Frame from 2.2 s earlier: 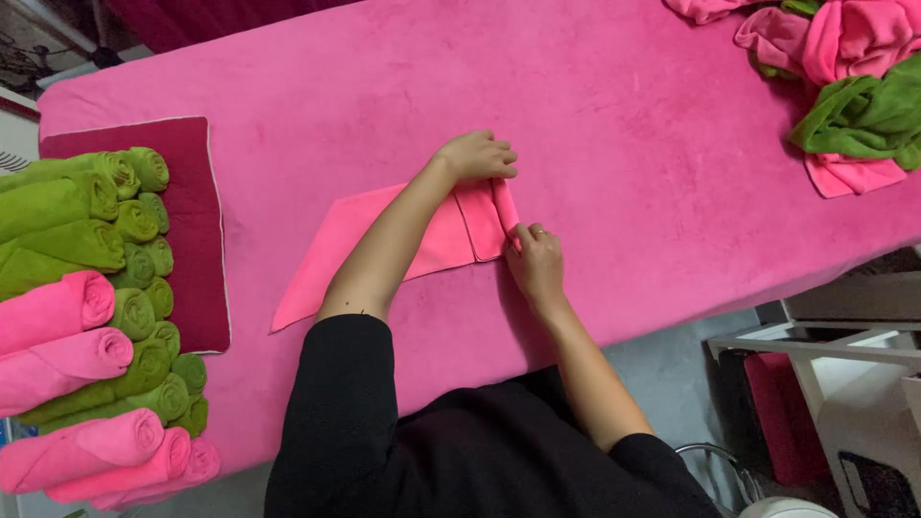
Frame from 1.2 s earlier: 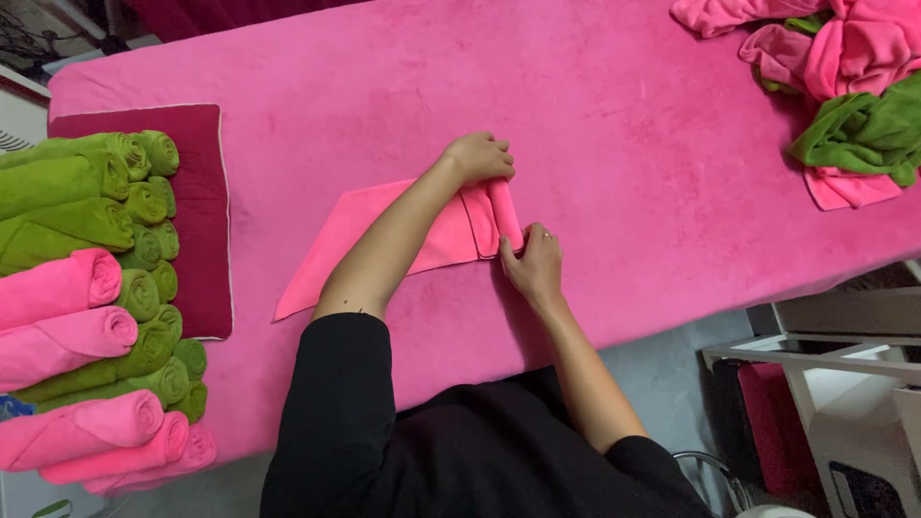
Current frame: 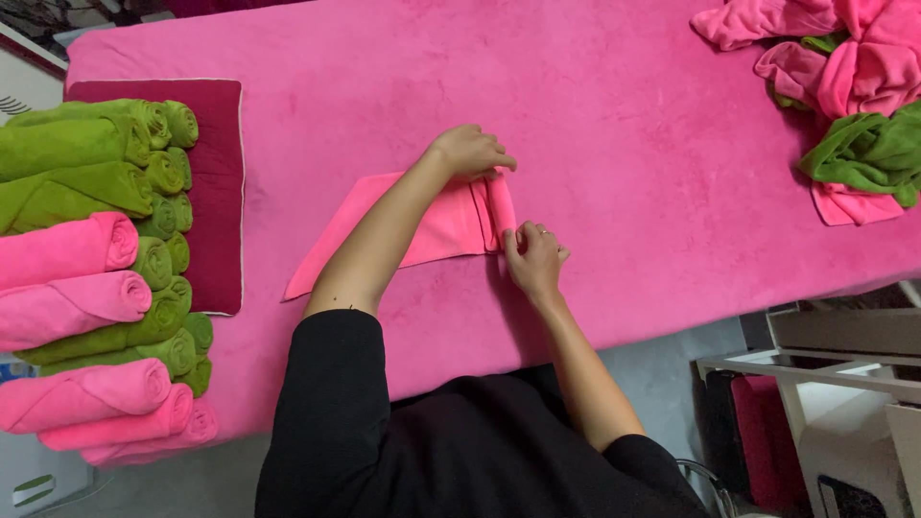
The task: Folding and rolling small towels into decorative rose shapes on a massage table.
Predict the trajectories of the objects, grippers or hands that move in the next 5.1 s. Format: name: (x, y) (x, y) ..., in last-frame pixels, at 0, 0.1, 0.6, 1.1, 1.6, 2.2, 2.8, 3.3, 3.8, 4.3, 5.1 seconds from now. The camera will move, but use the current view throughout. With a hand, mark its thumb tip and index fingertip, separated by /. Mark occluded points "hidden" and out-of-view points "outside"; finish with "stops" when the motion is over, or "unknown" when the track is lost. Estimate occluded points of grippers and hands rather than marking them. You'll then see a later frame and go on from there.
pink towel: (479, 214) (479, 214) (480, 214) (481, 214) (539, 214) (529, 211) (517, 215) (511, 217) (509, 208) (508, 211) (508, 224)
left hand: (496, 173)/(509, 169) (495, 173)/(515, 169) (489, 179)/(510, 181) (488, 176)/(496, 179) (540, 166)/(549, 171) (521, 186)/(531, 173) (506, 180)/(529, 178) (496, 185)/(527, 175) (509, 214)/(495, 178) (497, 203)/(496, 165) (501, 181)/(518, 187)
right hand: (507, 230)/(518, 245) (503, 232)/(518, 245) (494, 232)/(513, 233) (496, 235)/(514, 237) (564, 236)/(577, 226) (542, 239)/(550, 236) (534, 241)/(556, 235) (519, 245)/(546, 234) (517, 250)/(534, 217) (528, 242)/(528, 217) (519, 246)/(535, 231)

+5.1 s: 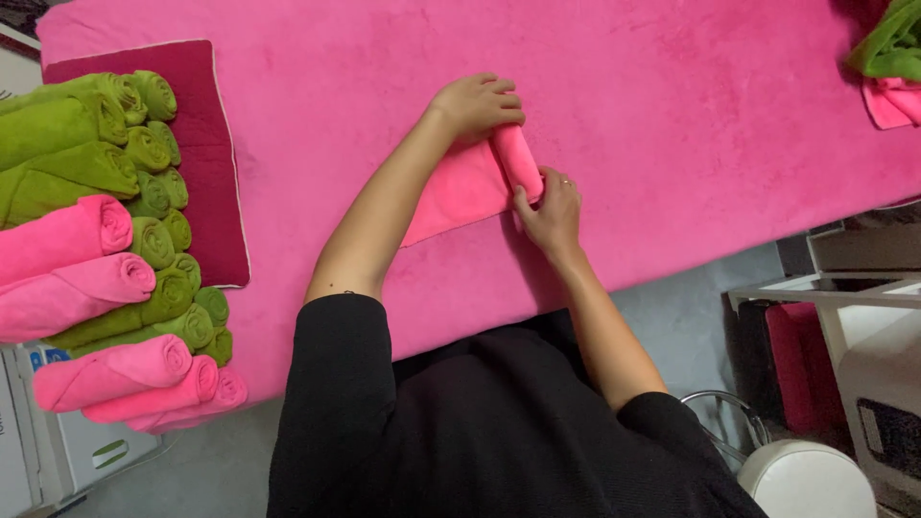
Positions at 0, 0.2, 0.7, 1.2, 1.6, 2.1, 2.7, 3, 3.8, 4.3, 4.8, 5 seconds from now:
pink towel: (508, 165) (529, 150) (554, 136) (552, 137) (542, 142) (533, 146) (516, 153) (511, 158) (508, 165) (497, 167) (485, 161) (480, 161)
left hand: (497, 118)/(516, 123) (518, 110)/(533, 110) (534, 92)/(559, 94) (538, 109)/(560, 95) (518, 105)/(544, 98) (515, 118)/(531, 109) (497, 150)/(534, 117) (498, 141)/(522, 124) (483, 150)/(513, 129) (498, 133)/(510, 125) (469, 185)/(468, 145) (480, 202)/(461, 172)
right hand: (520, 189)/(536, 171) (550, 173)/(561, 159) (578, 169)/(593, 156) (579, 167)/(582, 151) (560, 179)/(579, 161) (545, 186)/(568, 163) (529, 190)/(547, 172) (522, 196)/(538, 177) (512, 198)/(537, 171) (506, 207)/(527, 178) (509, 197)/(514, 182) (502, 196)/(514, 173)

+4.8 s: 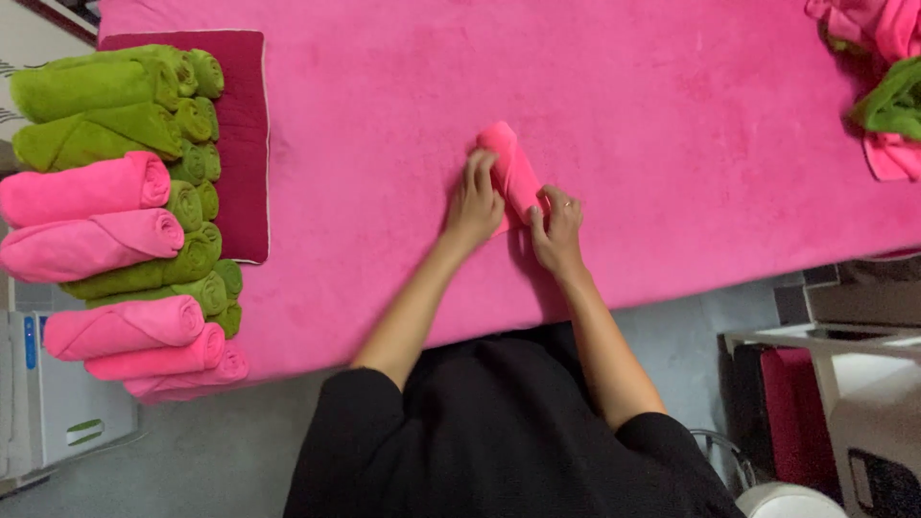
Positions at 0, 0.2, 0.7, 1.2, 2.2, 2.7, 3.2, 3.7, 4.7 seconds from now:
pink towel: (512, 173) (507, 172) (491, 179) (476, 185) (452, 193) (486, 209) (474, 218) (481, 214) (490, 215)
left hand: (493, 195)/(497, 156) (502, 212)/(487, 181) (494, 243)/(481, 200) (467, 247)/(446, 222) (460, 247)/(467, 218) (484, 232)/(489, 187) (476, 237)/(457, 198) (484, 235)/(484, 221) (487, 231)/(483, 224)
right hand: (532, 208)/(538, 194) (526, 206)/(539, 186) (499, 221)/(510, 196) (491, 230)/(481, 210) (469, 245)/(467, 238) (497, 232)/(494, 235) (494, 239)/(482, 243) (491, 248)/(478, 251) (495, 234)/(484, 244)

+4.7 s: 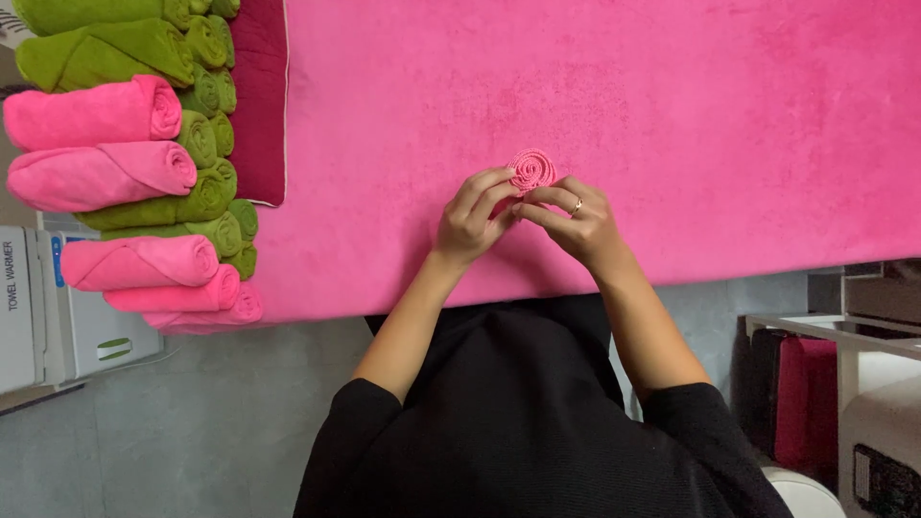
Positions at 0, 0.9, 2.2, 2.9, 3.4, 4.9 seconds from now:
right hand: (532, 201)/(518, 211) (532, 191)/(528, 202) (532, 195)/(540, 192) (540, 199)/(537, 189) stops

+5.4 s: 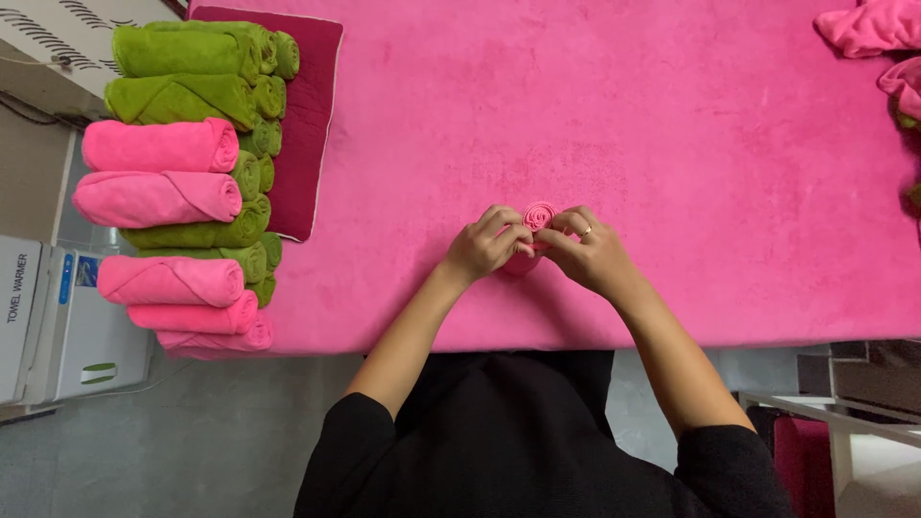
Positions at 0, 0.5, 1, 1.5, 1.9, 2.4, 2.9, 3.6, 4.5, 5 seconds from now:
pink towel: (532, 232) (534, 232) (532, 231) (531, 229) (531, 231) (534, 229) (498, 227) (251, 280) (158, 242) (159, 243)
left hand: (536, 246)/(525, 238) (540, 247)/(525, 239) (535, 246)/(522, 236) (532, 238)/(521, 238) (534, 234)/(523, 234) (540, 239)/(536, 181) (455, 209)/(437, 182) (222, 289)/(120, 299) (127, 258)/(66, 283) (145, 300)/(100, 302)
right hand: (541, 244)/(537, 236) (544, 245)/(549, 244) (537, 248)/(535, 237) (541, 243)/(540, 239) (544, 245)/(547, 243) (545, 243)/(537, 227) (503, 273)/(528, 217) (404, 314)/(392, 257) (483, 271)/(474, 253) (483, 277)/(475, 260)

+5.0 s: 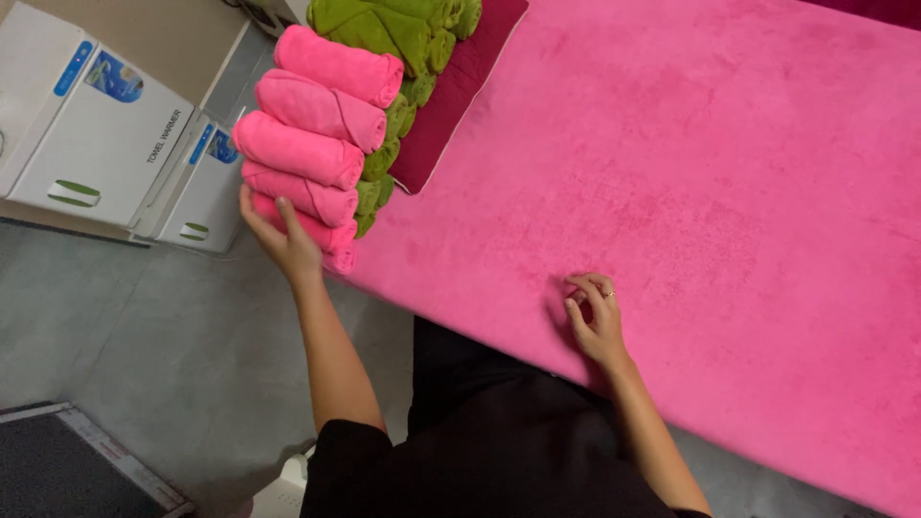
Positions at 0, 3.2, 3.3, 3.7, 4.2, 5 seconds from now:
green towel: hidden outside outside (672, 298) (647, 293) (659, 259)
right hand: (567, 299)/(566, 279) outside outside (773, 306)/(765, 296) (723, 295)/(736, 266) outside

